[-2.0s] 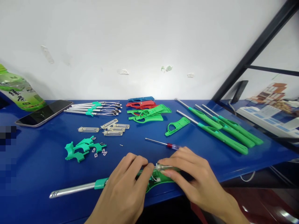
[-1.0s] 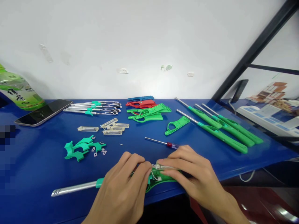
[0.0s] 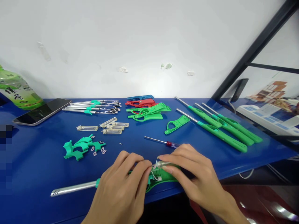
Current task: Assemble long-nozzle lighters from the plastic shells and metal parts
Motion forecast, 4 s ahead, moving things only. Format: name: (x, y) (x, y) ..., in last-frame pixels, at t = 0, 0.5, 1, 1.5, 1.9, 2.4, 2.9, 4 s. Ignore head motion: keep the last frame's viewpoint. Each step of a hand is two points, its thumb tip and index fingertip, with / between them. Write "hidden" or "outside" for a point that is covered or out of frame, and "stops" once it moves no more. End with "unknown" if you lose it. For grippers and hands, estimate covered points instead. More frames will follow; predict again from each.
clear plastic fuel tank: (166, 164) (167, 164) (167, 166) (166, 167) (166, 169) stops
left hand: (144, 169)/(151, 167) (142, 170)/(151, 164) (137, 180)/(142, 167) (134, 185)/(144, 172) (135, 186)/(144, 171) (133, 188)/(145, 175) (138, 187)/(147, 171) (144, 192)/(148, 173)
right hand: (165, 165)/(159, 161) (163, 167)/(158, 155) (165, 165)/(160, 162) (164, 168)/(160, 164) (166, 171)/(158, 165) (166, 173)/(157, 166) (170, 170)/(154, 164) (166, 171)/(163, 173)

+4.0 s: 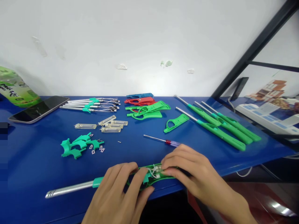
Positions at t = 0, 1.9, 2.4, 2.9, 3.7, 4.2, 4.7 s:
green long-nozzle lighter: (131, 177) hidden hidden (123, 175) (125, 173) stops
green plastic shell half: (176, 123) (176, 123) (177, 125) (168, 147) (153, 169) (151, 169) (149, 170)
right hand: (165, 170)/(162, 172) (186, 141)/(178, 135) (180, 127)/(171, 124) (175, 154)/(162, 138) (158, 180)/(149, 163) (153, 178)/(145, 164) (153, 174)/(143, 162)

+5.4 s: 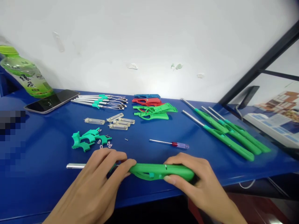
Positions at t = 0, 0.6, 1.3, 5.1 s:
green long-nozzle lighter: (136, 169) (136, 166) (135, 183) (143, 160)
green plastic shell half: (162, 173) (164, 170) (157, 182) (157, 163)
left hand: (112, 173)/(133, 163) (113, 167)/(122, 158) (107, 188)/(128, 176) (127, 146)/(124, 137)
right hand: (163, 175)/(164, 170) (171, 169)/(168, 167) (170, 184)/(165, 174) unknown

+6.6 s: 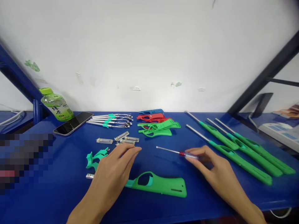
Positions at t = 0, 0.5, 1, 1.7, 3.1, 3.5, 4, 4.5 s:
screwdriver with red and purple handle: (178, 152) (195, 162) (188, 163) (190, 167) (208, 176) (208, 177) (205, 174) (196, 168)
tiny metal screw: hidden hidden (162, 167) (164, 194) hidden hidden hidden hidden
left hand: (135, 153)/(141, 149) (153, 164)/(161, 163) (156, 165)/(165, 167) (158, 168)/(168, 163) (181, 179)/(191, 174) (182, 178)/(191, 175) (178, 188)/(183, 175) (170, 185)/(176, 175)
right hand: (187, 157)/(190, 156) (210, 159)/(207, 159) (201, 160)/(201, 160) (202, 166)/(203, 165) (207, 172)/(205, 158) (210, 170)/(206, 158) (204, 171)/(202, 158) (192, 162)/(188, 149)

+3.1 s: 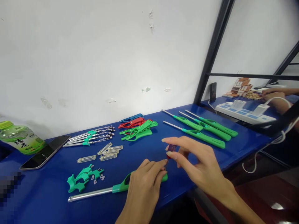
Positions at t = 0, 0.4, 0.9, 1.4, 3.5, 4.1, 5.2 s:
green long-nozzle lighter: (125, 185) (125, 185) (124, 185) (122, 190) (118, 184) (120, 187) (120, 188)
screwdriver with red and purple handle: (169, 155) (170, 156) (168, 155) (162, 153) (168, 155) (165, 153) (156, 159)
left hand: (162, 169)/(168, 161) (162, 168)/(168, 163) (161, 178)/(163, 165) (156, 179)/(159, 168) (153, 176)/(156, 165) (150, 180)/(158, 168) (150, 179)/(159, 168)
right hand: (169, 152)/(162, 142) (171, 151)/(163, 142) (168, 153)/(162, 143) (158, 149)/(151, 140) (162, 141)/(156, 139) (166, 147)/(165, 140) (155, 157)/(147, 152)

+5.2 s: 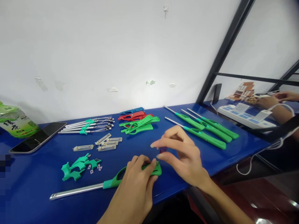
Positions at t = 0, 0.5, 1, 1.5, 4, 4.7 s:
screwdriver with red and purple handle: (160, 153) (158, 150) (159, 148) (159, 146) hidden (164, 147)
left hand: (149, 173)/(159, 163) (149, 166)/(157, 156) (149, 166)/(157, 156) (148, 165)/(156, 155) (151, 167)/(156, 155) (151, 166)/(157, 154)
right hand: (159, 151)/(152, 145) (158, 143)/(149, 139) (157, 142)/(152, 133) (162, 138)/(151, 129) (191, 205)/(181, 184) (167, 135)/(159, 140)

